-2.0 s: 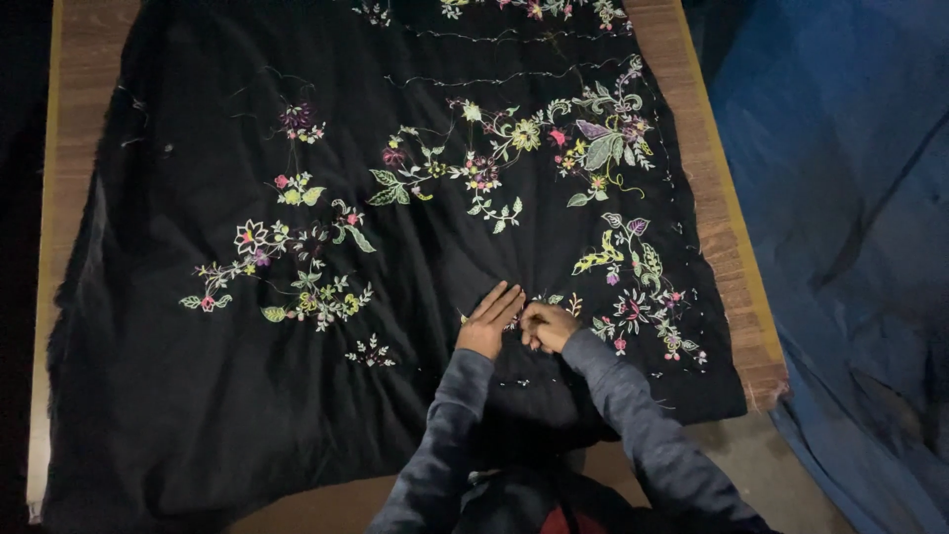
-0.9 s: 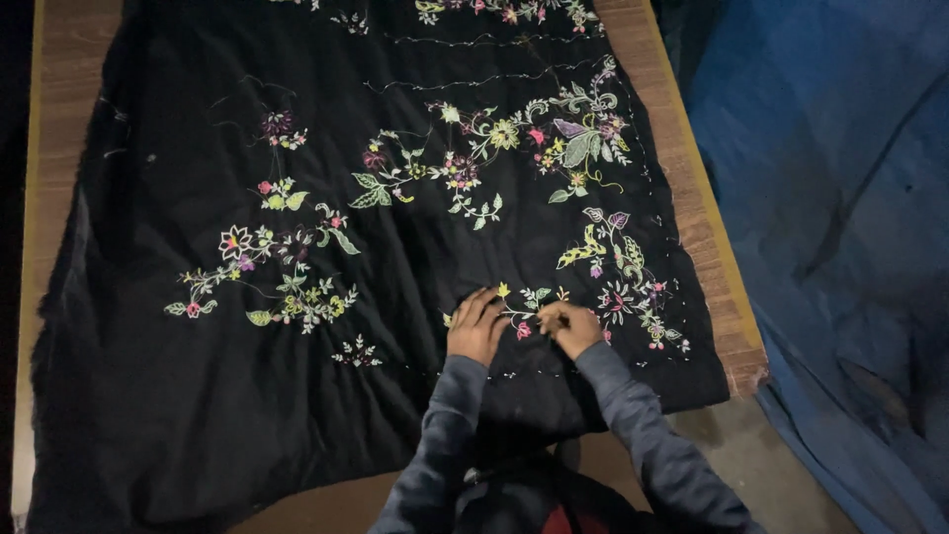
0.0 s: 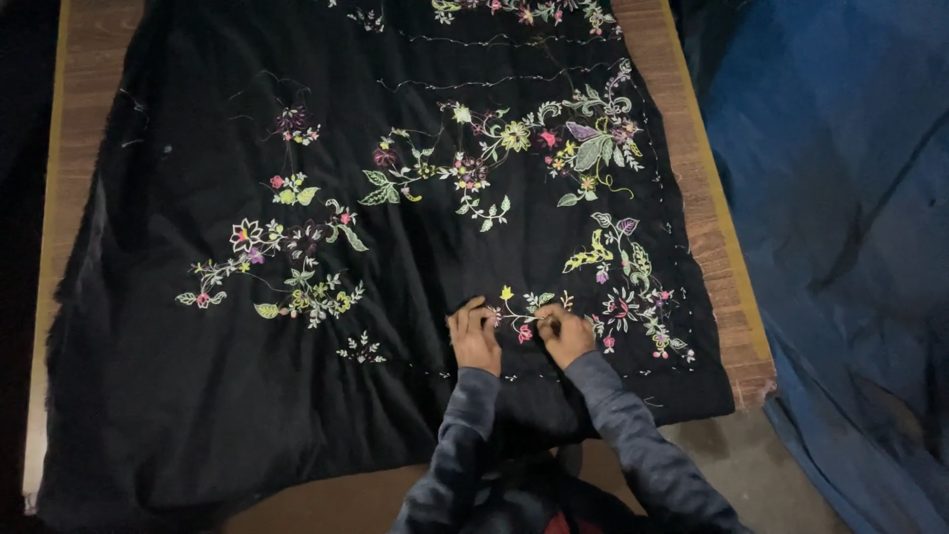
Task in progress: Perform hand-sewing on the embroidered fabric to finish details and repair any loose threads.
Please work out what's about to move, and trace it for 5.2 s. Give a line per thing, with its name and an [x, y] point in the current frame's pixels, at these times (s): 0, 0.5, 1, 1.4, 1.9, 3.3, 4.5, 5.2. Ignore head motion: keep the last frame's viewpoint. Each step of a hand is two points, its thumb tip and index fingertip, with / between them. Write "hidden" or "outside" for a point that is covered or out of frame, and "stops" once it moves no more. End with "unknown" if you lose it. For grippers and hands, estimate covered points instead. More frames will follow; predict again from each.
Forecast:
left hand: [493, 314]/[492, 320] [511, 313]/[506, 317] [515, 313]/[515, 315] [480, 323]/[481, 321] [548, 327]/[543, 327] [621, 359]/[600, 363] [573, 319]/[565, 289] [572, 317]/[564, 288]
right hand: [539, 323]/[538, 314] [540, 323]/[539, 316] [545, 322]/[539, 318] [547, 317]/[546, 318] [588, 323]/[579, 313] [574, 314]/[575, 304] [567, 305]/[575, 303] [574, 311]/[581, 308]

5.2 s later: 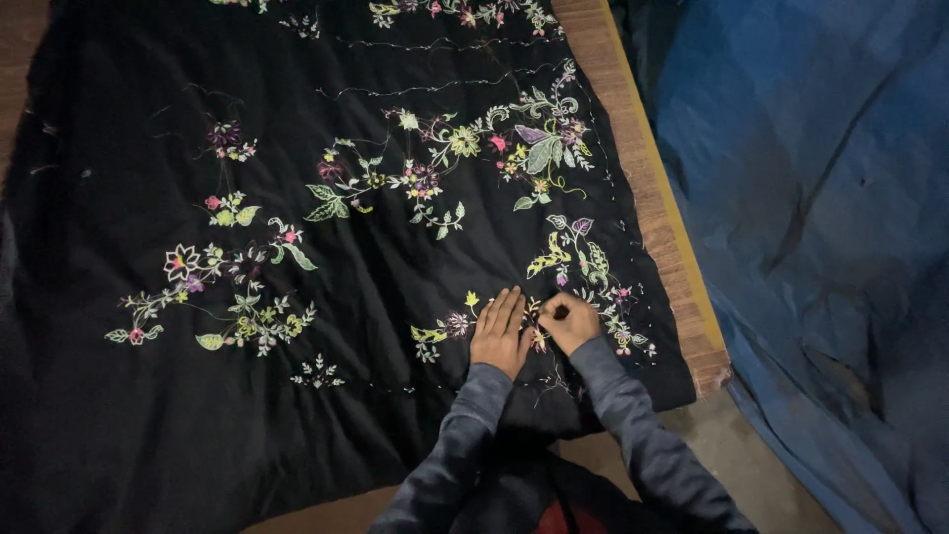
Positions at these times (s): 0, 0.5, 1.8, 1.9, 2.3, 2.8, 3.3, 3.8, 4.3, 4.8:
tangle of loose threads: [556, 381] [556, 381] [556, 381] [556, 381] [545, 382] [586, 380] hidden hidden hidden hidden
left hand: [535, 324]/[524, 296] [534, 325]/[524, 288] [510, 320]/[520, 297] [509, 320]/[519, 297] [510, 320]/[520, 298] [510, 322]/[520, 299] [515, 328]/[520, 316] [525, 338]/[518, 314] [525, 338]/[515, 310] [523, 339]/[516, 305]
right hand: [537, 316]/[544, 312] [534, 317]/[536, 311] [539, 344]/[541, 338] [545, 345]/[547, 340] [552, 392]/[553, 369] [588, 363]/[587, 360] [545, 337]/[548, 327] [522, 329]/[524, 324] [519, 326]/[527, 326] [525, 336]/[526, 326]

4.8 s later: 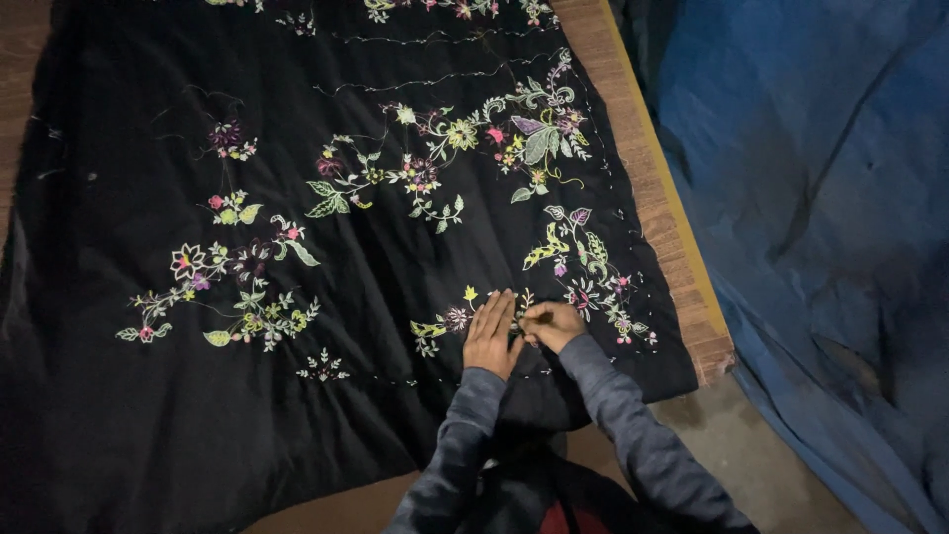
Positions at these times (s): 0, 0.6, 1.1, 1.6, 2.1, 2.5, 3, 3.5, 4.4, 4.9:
left hand: [522, 332]/[514, 298] [538, 340]/[516, 296] [536, 341]/[514, 297] [525, 324]/[521, 321] [525, 329]/[519, 314] [522, 332]/[517, 309] [531, 331]/[514, 300] [508, 323]/[518, 306] [512, 326]/[522, 312] [639, 345]/[657, 337]
right hand: [524, 329]/[525, 318] [532, 322]/[526, 321] [529, 313]/[529, 314] [535, 324]/[536, 318] [523, 327]/[528, 322] [518, 317]/[523, 318] [534, 325]/[541, 329] [545, 359]/[543, 339] [566, 338]/[571, 322] [653, 355]/[661, 342]

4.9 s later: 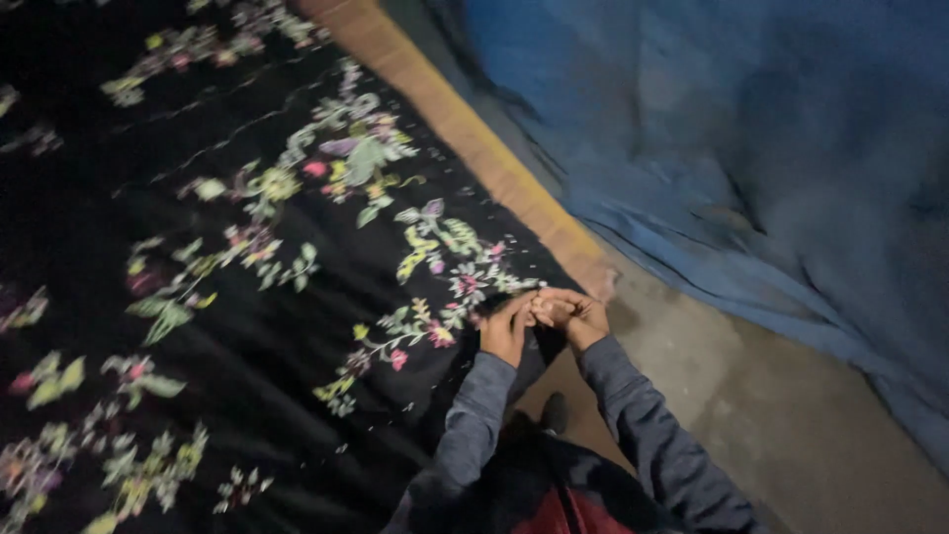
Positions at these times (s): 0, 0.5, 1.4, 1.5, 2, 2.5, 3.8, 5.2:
black embroidered fabric: [200, 378] [200, 378] [200, 378] [200, 378] [200, 378] [200, 378] [189, 357] [190, 352]
left hand: [523, 305]/[535, 290] [754, 321]/[760, 311] [736, 287]/[744, 289] [683, 285]/[692, 282] [492, 294]/[487, 274] [486, 285]/[472, 256] [510, 280]/[463, 240] [513, 298]/[463, 242]
right hand: [537, 308]/[540, 293] [768, 320]/[768, 311] [753, 272]/[745, 261] [699, 267]/[690, 259] [500, 290]/[488, 272] [485, 278]/[500, 270] [531, 269]/[529, 277] [512, 288]/[506, 293]

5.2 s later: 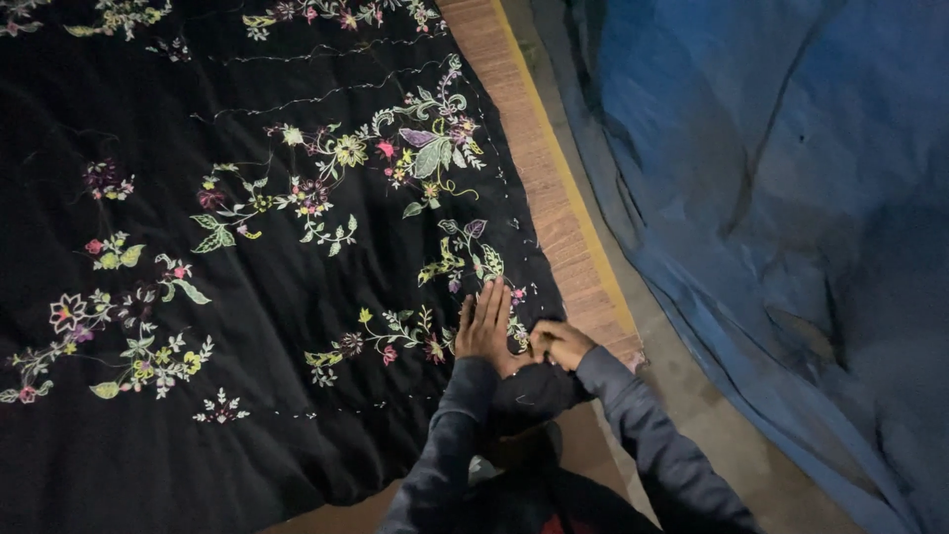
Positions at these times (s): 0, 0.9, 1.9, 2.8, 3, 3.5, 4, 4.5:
left hand: [537, 357]/[508, 285] [540, 359]/[504, 282] [543, 357]/[500, 280] [512, 323]/[492, 285] [519, 346]/[497, 286] [526, 345]/[498, 286] stops
right hand: [541, 346]/[533, 348] [509, 315]/[522, 318] [512, 321]/[504, 324] [518, 307]/[524, 301] [505, 322]/[514, 314] [515, 312]/[520, 312] [513, 321]/[509, 319] [535, 322]/[529, 329]

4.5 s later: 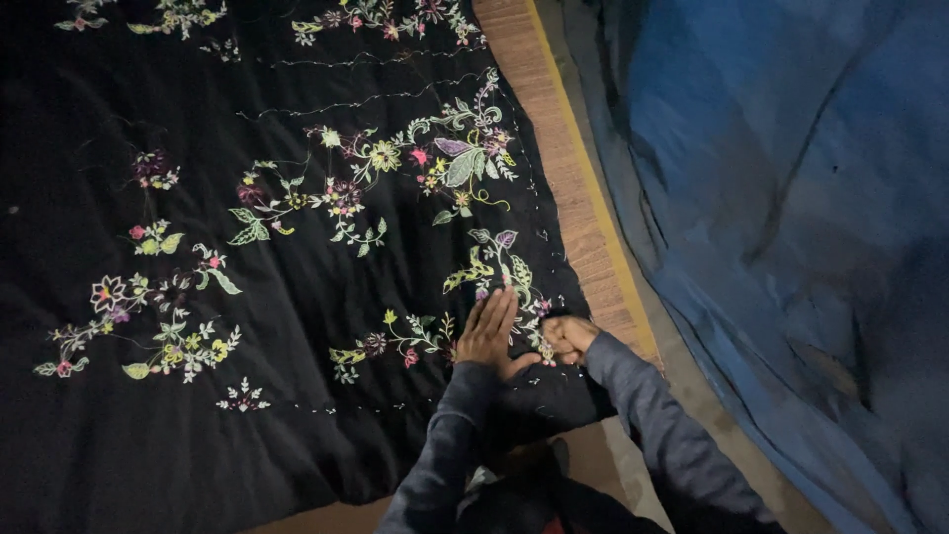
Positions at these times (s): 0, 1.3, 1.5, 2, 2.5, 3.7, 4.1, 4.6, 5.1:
left hand: [545, 358]/[518, 293] [544, 349]/[509, 275] [547, 345]/[511, 274] [542, 344]/[506, 276] [538, 364]/[496, 286] [542, 341]/[501, 266] [543, 337]/[503, 265] [540, 338]/[500, 266] [471, 294]/[459, 276]
right hand: [553, 335]/[546, 342] [529, 291]/[523, 288] [540, 300]/[519, 299] [616, 299]/[599, 288] [559, 309]/[559, 306] [568, 323]/[571, 305] [565, 301]/[556, 302] [608, 300]/[595, 302] [464, 267]/[463, 249]

